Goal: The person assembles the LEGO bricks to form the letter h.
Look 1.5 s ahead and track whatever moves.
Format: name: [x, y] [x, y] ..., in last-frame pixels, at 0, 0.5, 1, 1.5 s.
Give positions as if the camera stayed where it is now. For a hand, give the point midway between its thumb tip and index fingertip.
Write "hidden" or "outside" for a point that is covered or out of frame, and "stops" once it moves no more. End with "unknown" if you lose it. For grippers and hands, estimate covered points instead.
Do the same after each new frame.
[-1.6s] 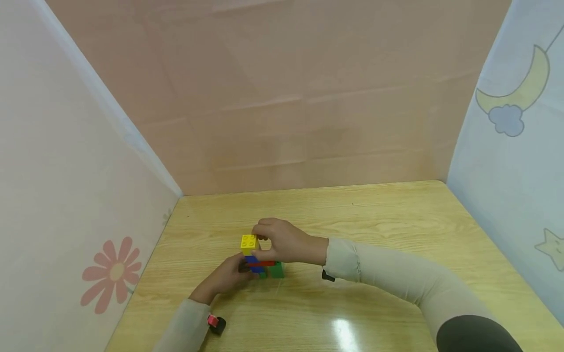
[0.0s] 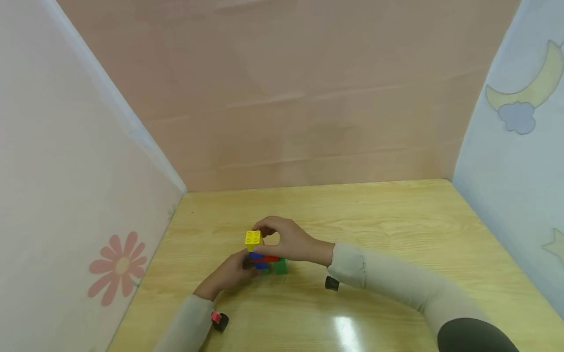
yellow square LEGO brick: [254, 240] [253, 241] [255, 239] [263, 223]
blue square LEGO brick: [256, 256] [257, 255] [257, 253] [265, 239]
red, green and blue LEGO assembly: [270, 264] [270, 262] [272, 261] [276, 251]
left hand: [266, 265] [256, 258] [258, 256] [265, 244]
right hand: [257, 243] [279, 259] [281, 261] [287, 248]

